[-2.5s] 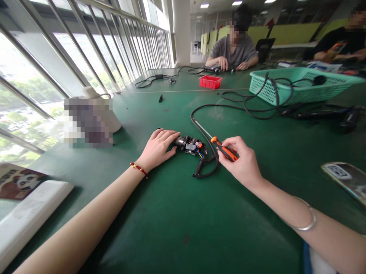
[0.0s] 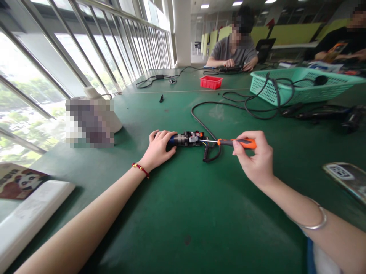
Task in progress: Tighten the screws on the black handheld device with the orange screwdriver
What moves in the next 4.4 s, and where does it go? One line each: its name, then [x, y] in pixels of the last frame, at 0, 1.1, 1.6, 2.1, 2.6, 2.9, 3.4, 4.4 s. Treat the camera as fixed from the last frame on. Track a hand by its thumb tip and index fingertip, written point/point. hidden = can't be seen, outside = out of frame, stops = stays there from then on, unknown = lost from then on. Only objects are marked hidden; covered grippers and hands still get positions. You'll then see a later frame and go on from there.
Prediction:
orange and black screwdriver: [228, 142] [232, 146] [231, 147] [231, 148] [232, 146] [232, 147] [235, 147] [234, 144]
right hand: [235, 144]/[239, 141] [234, 148]/[243, 137] [232, 150]/[241, 139] [231, 150]/[239, 141] [233, 148]/[241, 138] [232, 150]/[243, 137] [233, 148]/[249, 131] [239, 148]/[243, 137]

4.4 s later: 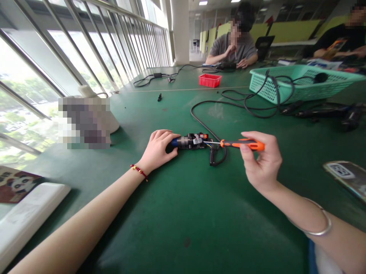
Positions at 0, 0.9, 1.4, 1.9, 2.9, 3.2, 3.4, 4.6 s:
orange and black screwdriver: [233, 144] [231, 153] [230, 153] [230, 152] [231, 150] [233, 145] [233, 149] [234, 149]
right hand: [239, 148]/[243, 136] [232, 160]/[242, 139] [231, 157]/[236, 141] [230, 157]/[238, 139] [233, 152]/[236, 148] [236, 152]/[245, 135] [235, 149]/[242, 139] [236, 147]/[241, 142]

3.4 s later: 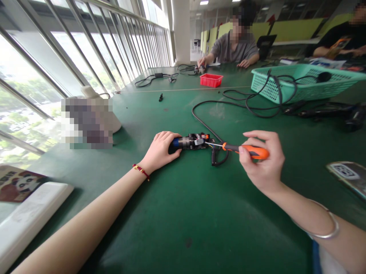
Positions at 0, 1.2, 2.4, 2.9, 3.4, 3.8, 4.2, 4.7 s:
orange and black screwdriver: [236, 149] [236, 149] [237, 151] [231, 153] [229, 138] [218, 121] [221, 127] [223, 129]
right hand: [238, 150]/[244, 139] [238, 148]/[244, 142] [243, 150]/[238, 154] [236, 154]/[231, 156] [236, 143]/[239, 125] [219, 116]/[219, 100] [222, 118]/[226, 119] [221, 131]/[232, 129]

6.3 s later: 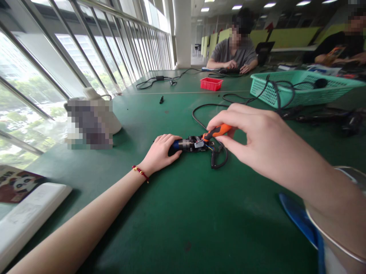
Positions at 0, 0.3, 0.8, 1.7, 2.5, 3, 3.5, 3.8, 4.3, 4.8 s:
orange and black screwdriver: [214, 133] [219, 134] [222, 134] [222, 130] [220, 133] stops
right hand: [220, 138]/[213, 134] [214, 134]/[229, 135] [216, 131]/[233, 136] [229, 130]/[222, 137] [222, 133]/[210, 116] [221, 131]/[210, 114] [220, 129]/[210, 115] [220, 132]/[212, 122] [219, 130]/[210, 123] [217, 129]/[208, 122]

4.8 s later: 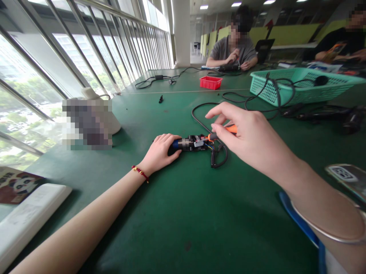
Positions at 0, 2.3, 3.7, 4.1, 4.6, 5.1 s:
orange and black screwdriver: [219, 135] [221, 130] [209, 128] [221, 133] [212, 135] [232, 133]
black corded handheld device: [185, 144] [190, 142] [184, 143] [186, 145] [169, 147] [116, 137]
left hand: [180, 151]/[182, 141] [183, 153]/[186, 147] [184, 149]/[181, 140] [183, 150]/[180, 142] [172, 151]/[165, 155] [127, 141]/[116, 141]
right hand: [217, 129]/[208, 122] [219, 121]/[212, 114] [209, 137]/[208, 124] [216, 135]/[213, 142] [211, 142]/[209, 144] [221, 118]/[229, 134]

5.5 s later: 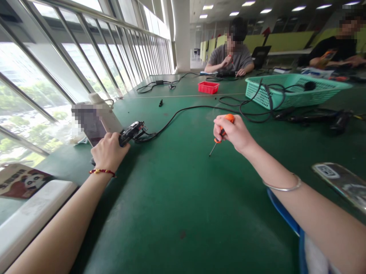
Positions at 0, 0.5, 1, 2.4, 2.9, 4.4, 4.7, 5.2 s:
orange and black screwdriver: [221, 133] [221, 133] [225, 131] [213, 147] [212, 151] [213, 148] [213, 149] [210, 153]
black corded handheld device: [123, 138] [158, 136] [192, 140] [186, 141] stops
left hand: [131, 141]/[122, 142] [159, 142]/[154, 134] [192, 144]/[194, 137] [177, 159]/[181, 159] [185, 149]/[189, 148] [185, 155]/[189, 152] [186, 156]/[190, 157] [190, 149]/[193, 147]
right hand: [214, 122]/[220, 134] [208, 125]/[218, 134] [218, 130]/[214, 123] [208, 152]/[202, 143] [207, 154]/[200, 146] [208, 153]/[200, 144] [207, 153]/[199, 144] [205, 157]/[197, 148]

